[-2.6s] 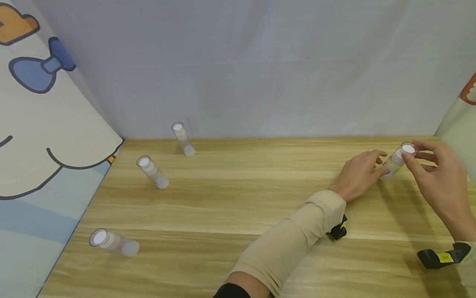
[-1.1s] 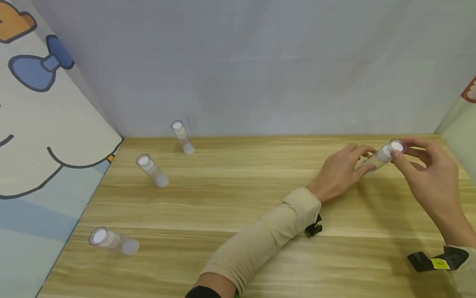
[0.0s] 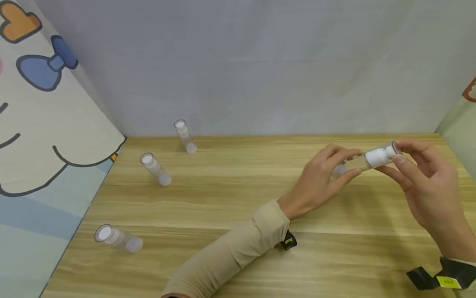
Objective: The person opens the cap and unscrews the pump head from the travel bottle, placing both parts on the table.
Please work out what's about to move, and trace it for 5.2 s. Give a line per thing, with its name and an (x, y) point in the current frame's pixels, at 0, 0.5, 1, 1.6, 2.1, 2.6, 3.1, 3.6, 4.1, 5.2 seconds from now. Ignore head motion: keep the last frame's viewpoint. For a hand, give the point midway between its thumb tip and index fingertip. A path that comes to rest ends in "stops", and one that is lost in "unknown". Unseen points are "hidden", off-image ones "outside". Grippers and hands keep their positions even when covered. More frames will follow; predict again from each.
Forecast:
clear travel bottle body: (353, 165) (336, 176) (316, 190) (300, 206) (285, 210) (281, 218) (277, 219) (273, 225) (274, 226) (273, 232)
clear plastic cap: (384, 154) (368, 166) (346, 182) (332, 199) (313, 208) (306, 215) (300, 218) (304, 221) (303, 215) (305, 225)
white pump head: (380, 156) (363, 168) (342, 183) (328, 199) (310, 208) (303, 215) (297, 218) (300, 221) (298, 216) (300, 225)
left hand: (351, 161) (334, 173) (316, 187) (302, 201) (286, 206) (281, 212) (276, 214) (277, 221) (279, 222) (281, 227)
right hand: (381, 152) (368, 164) (346, 178) (330, 196) (301, 206) (293, 214) (286, 216) (289, 220) (293, 213) (295, 222)

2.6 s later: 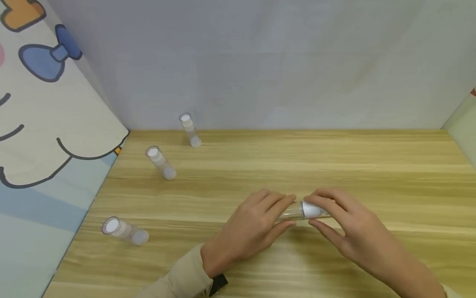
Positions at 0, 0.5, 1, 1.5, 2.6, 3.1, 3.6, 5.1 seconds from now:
clear travel bottle body: (289, 213) (285, 214) (282, 220) (283, 220) (282, 227) (275, 225) (264, 218) (255, 222)
clear plastic cap: (316, 209) (309, 213) (314, 216) (312, 210) (315, 219) (323, 213) (332, 199) (323, 175)
white pump head: (313, 209) (307, 213) (310, 216) (308, 211) (311, 220) (302, 217) (285, 210) (270, 211)
left hand: (289, 207) (284, 209) (285, 215) (287, 217) (290, 222) (282, 218) (270, 213) (256, 216)
right hand: (302, 209) (295, 211) (298, 215) (302, 208) (304, 216) (309, 210) (317, 198) (310, 172)

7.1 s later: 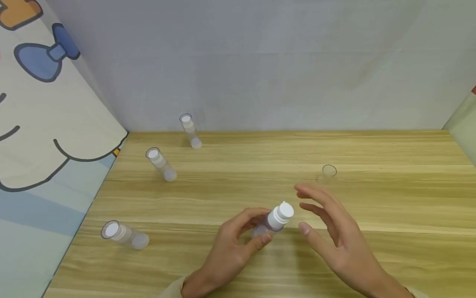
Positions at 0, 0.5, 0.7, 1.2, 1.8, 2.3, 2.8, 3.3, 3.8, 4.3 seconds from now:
clear travel bottle body: (266, 227) (271, 232) (271, 232) (271, 233) (268, 233) (267, 234) (272, 238) (275, 245) (276, 264) (280, 263)
white pump head: (281, 215) (287, 222) (287, 222) (289, 223) (289, 222) (289, 225) (289, 231) (291, 241) (290, 260) (291, 260)
left hand: (268, 220) (274, 225) (274, 224) (275, 226) (273, 228) (272, 229) (275, 237) (276, 244) (273, 259) (275, 259)
right hand: (293, 203) (283, 217) (283, 216) (281, 222) (279, 222) (278, 222) (278, 232) (277, 242) (279, 259) (279, 253)

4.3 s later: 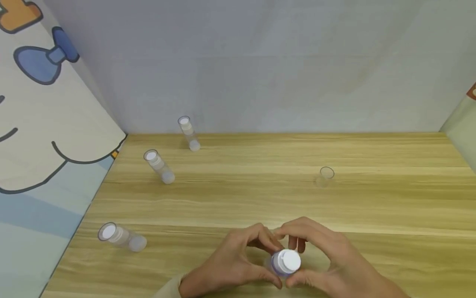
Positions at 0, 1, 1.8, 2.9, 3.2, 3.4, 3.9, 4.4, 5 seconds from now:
clear travel bottle body: (277, 265) (273, 252) (276, 255) (278, 261) (279, 261) (279, 262) (275, 261) stops
white pump head: (288, 262) (288, 250) (290, 248) (286, 257) (291, 257) (293, 259) (289, 268) (288, 260) (287, 258)
left hand: (272, 261) (275, 248) (277, 250) (279, 256) (279, 256) (279, 255) (278, 259) (276, 255) (277, 255)

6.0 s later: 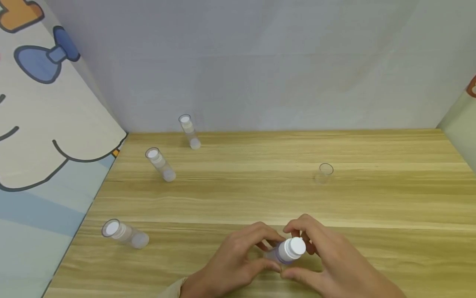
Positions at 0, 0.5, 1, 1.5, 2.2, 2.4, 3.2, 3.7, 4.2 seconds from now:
clear travel bottle body: (277, 254) (272, 257) (273, 257) (273, 253) (269, 252) stops
white pump head: (293, 248) (294, 251) (293, 252) (300, 244) (321, 206) (329, 194) (346, 175) (341, 174) (339, 172)
left hand: (278, 251) (275, 253) (273, 253) (271, 249) (268, 248) stops
right hand: (277, 247) (277, 252) (278, 251) (284, 243) (306, 206) (313, 195) (330, 174) (325, 172) (327, 172)

